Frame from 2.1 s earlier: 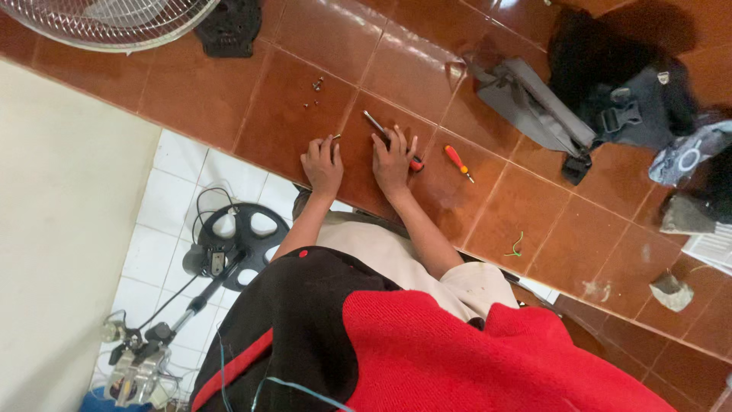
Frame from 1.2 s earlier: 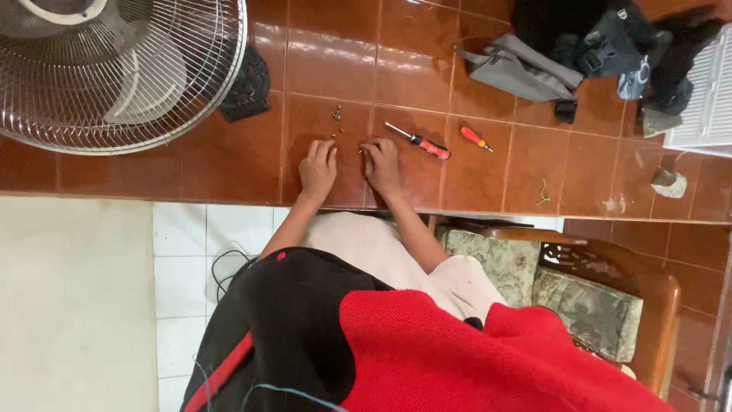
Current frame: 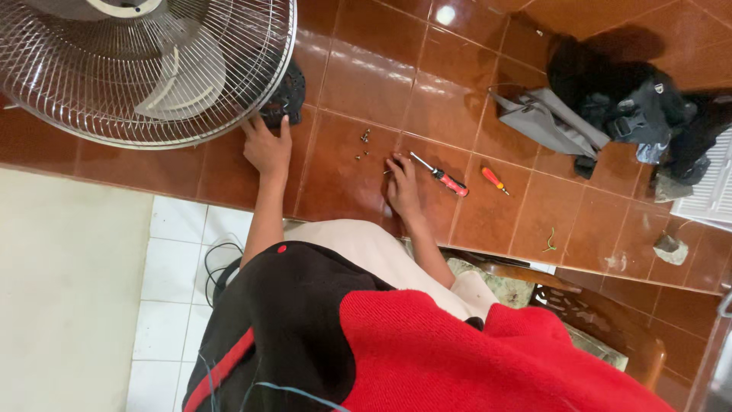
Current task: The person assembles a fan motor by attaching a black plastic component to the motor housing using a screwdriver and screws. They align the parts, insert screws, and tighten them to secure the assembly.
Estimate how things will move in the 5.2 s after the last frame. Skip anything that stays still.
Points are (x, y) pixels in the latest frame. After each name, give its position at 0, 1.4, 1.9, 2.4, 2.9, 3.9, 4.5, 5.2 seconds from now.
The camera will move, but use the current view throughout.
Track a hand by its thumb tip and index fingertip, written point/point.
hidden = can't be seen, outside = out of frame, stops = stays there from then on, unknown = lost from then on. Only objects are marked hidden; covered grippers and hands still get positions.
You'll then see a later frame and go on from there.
round black perforated plastic plate: (278, 95) (304, 139) (305, 141) (310, 166) (303, 160) stops
left hand: (286, 118)/(250, 106) (320, 176)/(280, 146) (315, 177)/(281, 149) (301, 178)/(296, 169) (290, 174)/(289, 166) stops
right hand: (394, 178)/(389, 161) (314, 152)/(333, 120) (318, 135)/(337, 110) (339, 149)/(333, 140) (371, 164)/(374, 154) (367, 160)/(369, 154) stops

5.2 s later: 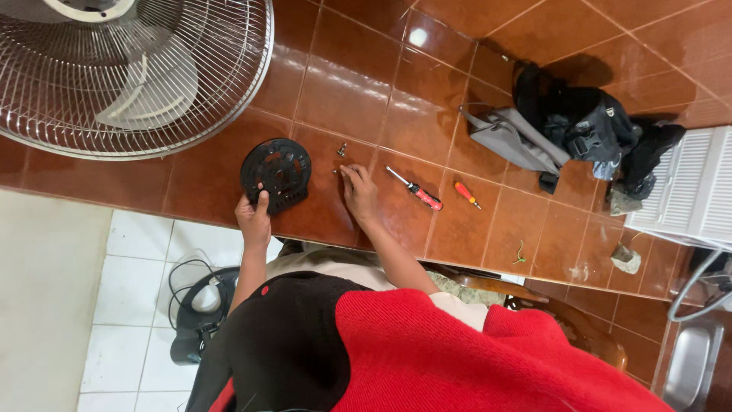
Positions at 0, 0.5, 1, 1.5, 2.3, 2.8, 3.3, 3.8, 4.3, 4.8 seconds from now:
round black perforated plastic plate: (276, 174) (265, 174) (264, 175) (264, 177) (270, 176) (270, 174) (270, 203) (294, 243) (303, 271) (291, 321)
small metal screw: hidden hidden hidden (341, 164) (342, 161) (342, 162) (342, 164) (357, 176) (354, 178) hidden
left hand: (265, 193)/(263, 185) (255, 193)/(250, 183) (254, 192)/(250, 183) (256, 196)/(252, 187) (258, 194)/(256, 186) (259, 193)/(256, 184) (264, 226)/(261, 218) (291, 264)/(287, 256) (302, 293)/(297, 286) (292, 345)/(289, 338)
right hand: (343, 174)/(343, 168) (342, 174)/(344, 158) (342, 172)/(338, 155) (343, 170)/(343, 162) (342, 167)/(343, 161) (344, 168)/(346, 163) (346, 168)/(347, 163) (356, 179)/(356, 174) (355, 182)/(352, 174) (313, 284)/(308, 278)

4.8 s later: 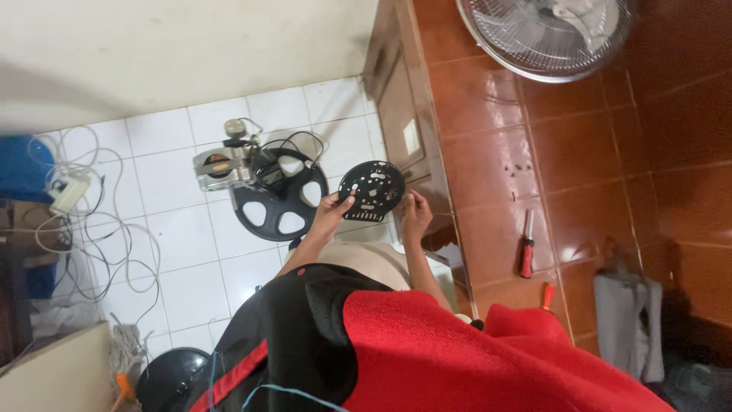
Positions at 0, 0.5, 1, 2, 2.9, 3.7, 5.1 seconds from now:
round black perforated plastic plate: (372, 190) (286, 210) (313, 214) (330, 223) (247, 207) (248, 199) (312, 189)
left hand: (352, 199)/(355, 195) (272, 224)/(276, 217) (296, 219)/(298, 215) (311, 231)/(303, 226) (229, 213)/(215, 205) (227, 203)/(215, 195) (255, 177)/(251, 174)
right hand: (411, 193)/(411, 188) (314, 187)/(312, 185) (345, 203)/(343, 201) (352, 198)/(349, 196) (281, 190)/(280, 186) (282, 187)/(283, 183) (326, 158)/(324, 160)

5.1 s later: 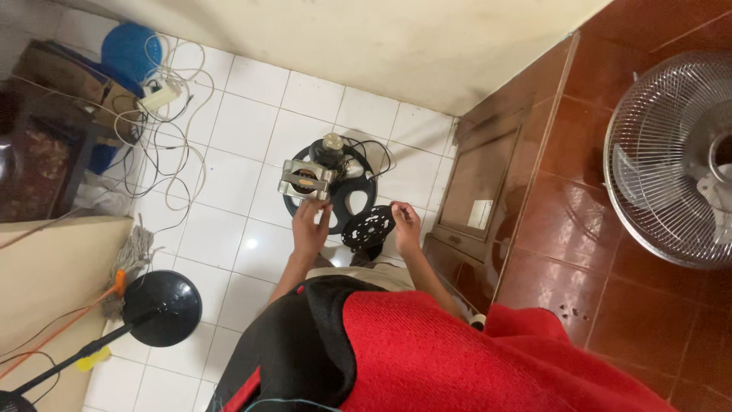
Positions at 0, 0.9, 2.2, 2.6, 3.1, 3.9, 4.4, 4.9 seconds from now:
round black perforated plastic plate: (368, 228) (366, 219) (349, 238) (332, 243) (300, 253) (305, 215) (311, 197) (308, 195)
left hand: (329, 207)/(327, 203) (332, 164)/(323, 161) (293, 215)/(290, 199) (311, 258)/(314, 244) (281, 261)/(278, 250) (284, 214)/(277, 206) (288, 199)/(278, 191) (295, 195)/(286, 172)
right hand: (396, 207)/(393, 206) (393, 200)/(390, 201) (381, 225)/(378, 224) (368, 239)/(365, 233) (342, 247)/(342, 240) (345, 214)/(348, 208) (348, 205)/(352, 199) (316, 206)/(321, 201)

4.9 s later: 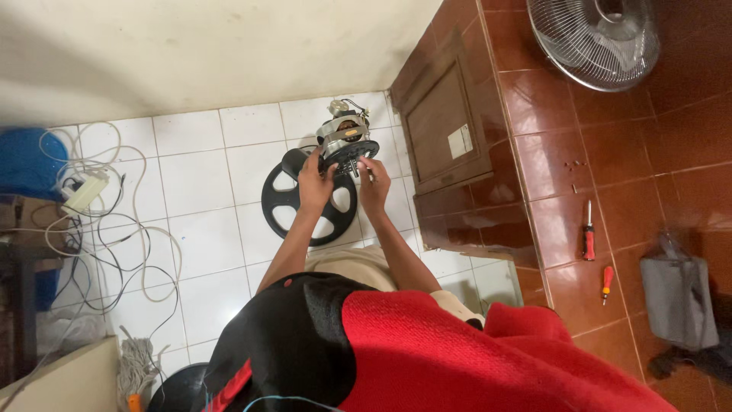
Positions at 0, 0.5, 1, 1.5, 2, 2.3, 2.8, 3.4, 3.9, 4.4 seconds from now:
left hand: (336, 164)/(320, 145) (335, 167)/(322, 149) (330, 163)/(320, 151) (330, 163)/(320, 150) (328, 163)/(321, 151) (331, 163)/(318, 152) (333, 167)/(329, 162) (336, 170)/(327, 161) (337, 165)/(326, 156) (333, 166)/(325, 155)
right hand: (360, 165)/(361, 159) (346, 164)/(349, 160) stops

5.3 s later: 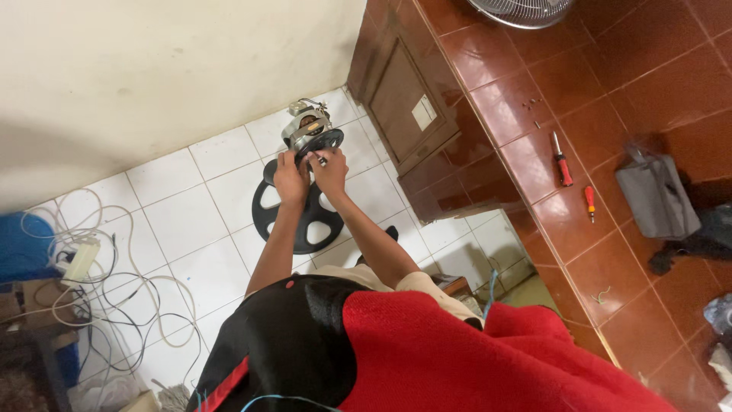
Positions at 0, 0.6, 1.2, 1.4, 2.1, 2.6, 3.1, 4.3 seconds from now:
left hand: (305, 158)/(296, 153) (299, 157)/(299, 142) stops
right hand: (309, 155)/(316, 155) (306, 155)/(312, 157) (334, 146)/(337, 144) (333, 144)/(337, 140) (340, 141)/(342, 140) (335, 144)/(337, 139) (332, 144)/(334, 139) (331, 138)/(331, 134)

